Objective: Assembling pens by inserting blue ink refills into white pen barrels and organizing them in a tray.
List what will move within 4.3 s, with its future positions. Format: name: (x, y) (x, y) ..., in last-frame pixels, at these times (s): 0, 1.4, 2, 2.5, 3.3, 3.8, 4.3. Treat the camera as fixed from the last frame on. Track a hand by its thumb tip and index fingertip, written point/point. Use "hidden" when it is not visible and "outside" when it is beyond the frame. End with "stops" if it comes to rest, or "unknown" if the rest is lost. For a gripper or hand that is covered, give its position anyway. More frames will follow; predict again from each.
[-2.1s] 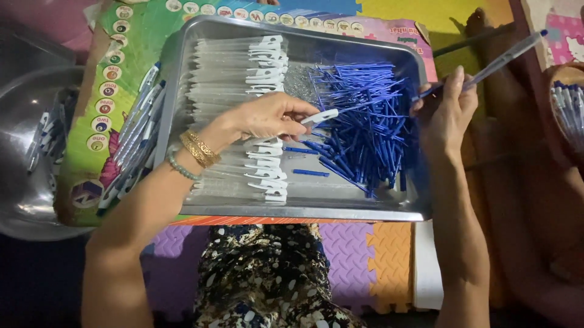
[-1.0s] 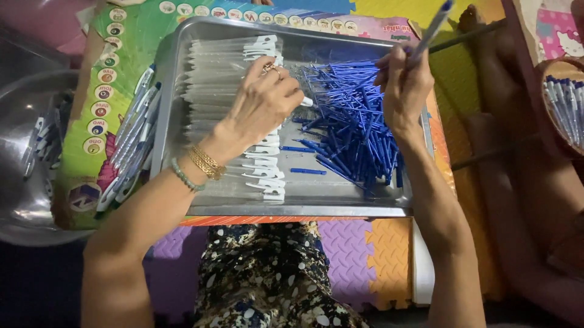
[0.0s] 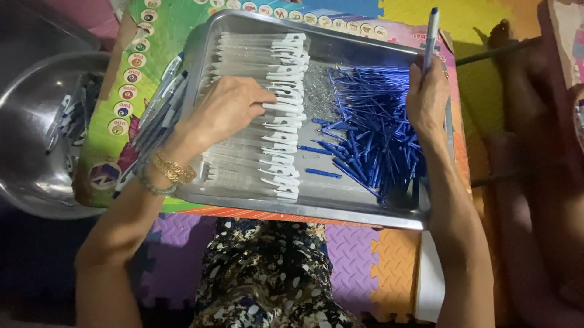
clear pen with white clip and blue button: (430, 47) (427, 46) (451, 48) (447, 78) (426, 83) (364, 137) (416, 45)
clear pen barrel with white clip: (159, 91) (160, 88) (280, 47) (347, 85) (342, 94) (336, 95) (338, 121)
left hand: (259, 108)/(274, 99) (158, 94)/(158, 92) (277, 61)/(284, 40) (341, 97)/(357, 73) (343, 104)/(350, 80) (343, 103)/(346, 87) (341, 127)/(353, 116)
right hand: (414, 71)/(416, 63) (412, 67)/(410, 62) (431, 57)/(394, 70) (393, 75)/(399, 70) (367, 77)/(370, 79) (340, 101)/(338, 101) (383, 73)/(377, 82)

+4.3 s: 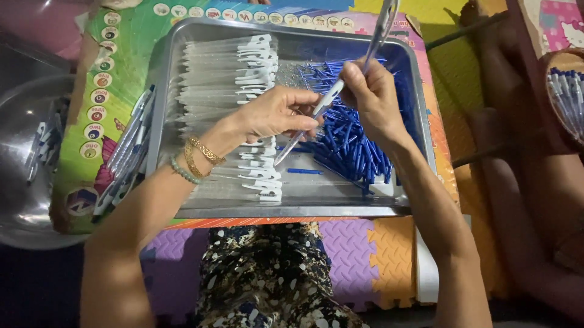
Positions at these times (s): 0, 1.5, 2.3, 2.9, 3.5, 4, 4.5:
clear pen with white clip and blue button: (378, 38) (425, 31) (411, 35) (402, 34) (415, 32) (294, 84) (305, 82)
clear pen barrel with white clip: (308, 123) (293, 57) (237, 174) hidden hidden hidden hidden
clear pen barrel with white clip: hidden hidden (133, 122) (135, 123) (122, 123) (195, 97) (284, 45)
left hand: (315, 128)/(326, 115) (301, 66)/(297, 66) (238, 182)/(251, 167) (144, 138)/(142, 115) (119, 125)/(116, 118) (165, 99)/(156, 82) (286, 91)/(287, 54)
right hand: (349, 69)/(345, 80) (398, 46)/(395, 46) (392, 52)/(395, 46) (391, 56)/(392, 43) (397, 52)/(384, 56) (293, 101)/(290, 81) (298, 110)/(291, 121)

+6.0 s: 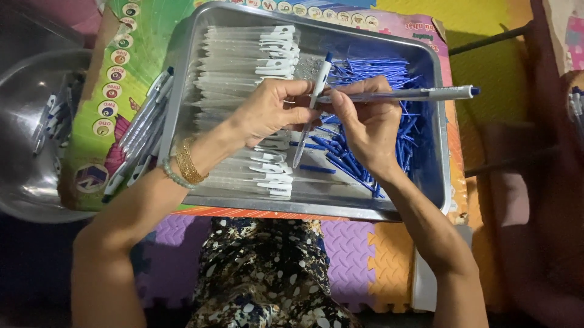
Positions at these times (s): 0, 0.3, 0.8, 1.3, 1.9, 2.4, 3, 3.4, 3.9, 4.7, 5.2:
clear pen with white clip and blue button: (401, 95) (383, 118) (419, 83) (452, 37) (397, 61) (382, 59) (382, 62) (410, 54) (399, 59) (409, 63) (414, 61)
clear pen barrel with white clip: (312, 109) (310, 111) (306, 127) (304, 153) (315, 98) (333, 80) (318, 52) (268, 29) (241, 134) (241, 169) (237, 168)
left hand: (323, 116)/(328, 87) (321, 117)/(324, 93) (314, 129)/(332, 108) (311, 160)/(339, 112) (319, 98)/(332, 97) (339, 87)/(334, 88) (329, 56)/(318, 65) (291, 34)/(279, 43) (248, 133)/(256, 131) (314, 87)/(305, 78) (229, 173)/(233, 158)
right hand: (332, 95)/(339, 92) (318, 101)/(325, 98) (368, 73)/(353, 65) (421, 46)/(405, 57) (376, 88)/(355, 89) (366, 81)/(349, 92) (361, 91)/(354, 98) (383, 85)/(380, 88) (386, 88)/(387, 83) (409, 80)/(410, 69) (408, 81)/(405, 73)

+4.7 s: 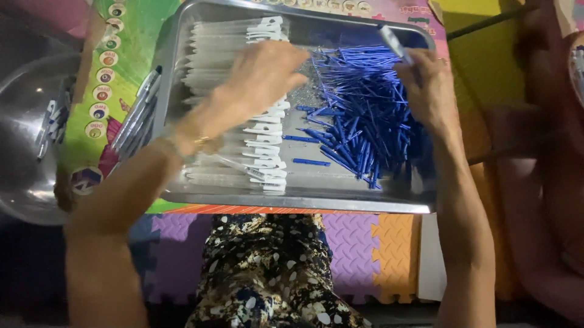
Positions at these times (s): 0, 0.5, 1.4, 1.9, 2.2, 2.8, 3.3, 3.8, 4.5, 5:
clear pen with white clip and blue button: (399, 49) (403, 47) (395, 19) (422, 40) (397, 62) (393, 73) (369, 110) (412, 45) (426, 38) (386, 47)
clear pen barrel with white clip: hidden (135, 104) (135, 107) (125, 78) (247, 72) (303, 89) (301, 97) (300, 112) (295, 122) (313, 67)
left hand: (302, 78)/(293, 69) (220, 168)/(224, 154) (144, 115)/(134, 95) (129, 90)/(126, 62) (249, 84)/(263, 53) (312, 98)/(319, 68) (315, 103)/(318, 80) (307, 115)/(324, 95) (303, 129)/(324, 84) (330, 70)/(325, 71)
right hand: (400, 67)/(401, 55) (398, 68)/(395, 60) (386, 39)/(368, 68) (372, 60)/(367, 62) (329, 81)/(333, 66) (327, 69)/(334, 68) (310, 84)/(315, 85) (360, 59)/(348, 36) (399, 74)/(398, 80) (349, 63)/(332, 78)

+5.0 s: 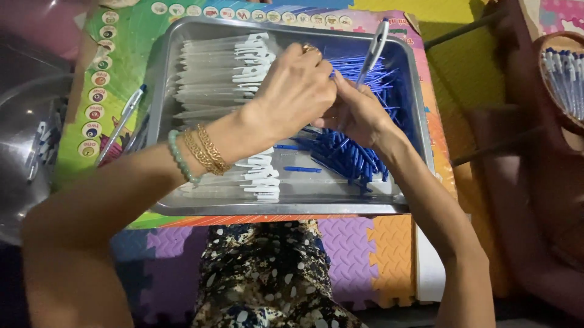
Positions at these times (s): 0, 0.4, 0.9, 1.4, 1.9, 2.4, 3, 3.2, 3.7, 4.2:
clear pen with white clip and blue button: (370, 58) (387, 58) (370, 84) (363, 89) (373, 77) stops
clear pen barrel with white clip: (301, 80) (269, 48) (255, 69) (247, 64) (244, 77) (246, 57) (225, 150) (227, 165) hidden hidden
clear pen with white clip and blue button: (120, 125) (120, 125) (120, 125) (120, 125) (120, 125) (120, 125) (120, 125) (120, 125) (120, 125) (135, 122)
left hand: (318, 82)/(313, 83) (281, 43)/(275, 50) (258, 70)/(260, 60) (264, 69)/(257, 76) (249, 69)/(257, 73) (265, 65)/(258, 77) (228, 152)/(241, 140) (226, 171)/(236, 157) (196, 140)/(202, 125) (145, 116)/(138, 99)
right hand: (336, 74)/(320, 89) (347, 79)/(344, 89) (370, 87)/(366, 72) (378, 85)/(368, 76) (381, 86)/(372, 72) (381, 89)/(372, 71) (384, 88)/(374, 69) (387, 88)/(372, 69) (388, 89)/(371, 71) (382, 89)/(368, 73)

